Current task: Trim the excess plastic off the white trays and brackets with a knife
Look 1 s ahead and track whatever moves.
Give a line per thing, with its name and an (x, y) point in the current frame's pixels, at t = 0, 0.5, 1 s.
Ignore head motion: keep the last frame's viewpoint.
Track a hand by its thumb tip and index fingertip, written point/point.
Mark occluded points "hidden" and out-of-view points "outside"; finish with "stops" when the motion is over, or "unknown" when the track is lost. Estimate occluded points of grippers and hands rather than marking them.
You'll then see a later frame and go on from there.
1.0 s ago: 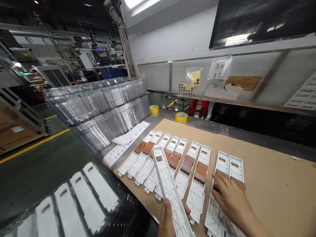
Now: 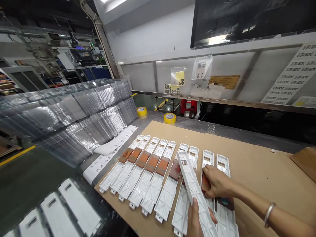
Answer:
long white plastic bracket: (196, 193) (198, 193) (209, 213)
reddish-brown rectangular block: (206, 182) (217, 167) (218, 236)
left hand: (191, 196)/(210, 211) (186, 193)/(210, 203) (202, 218)/(212, 210)
right hand: (202, 183)/(205, 179) (213, 172)/(207, 164) outside/(209, 201)

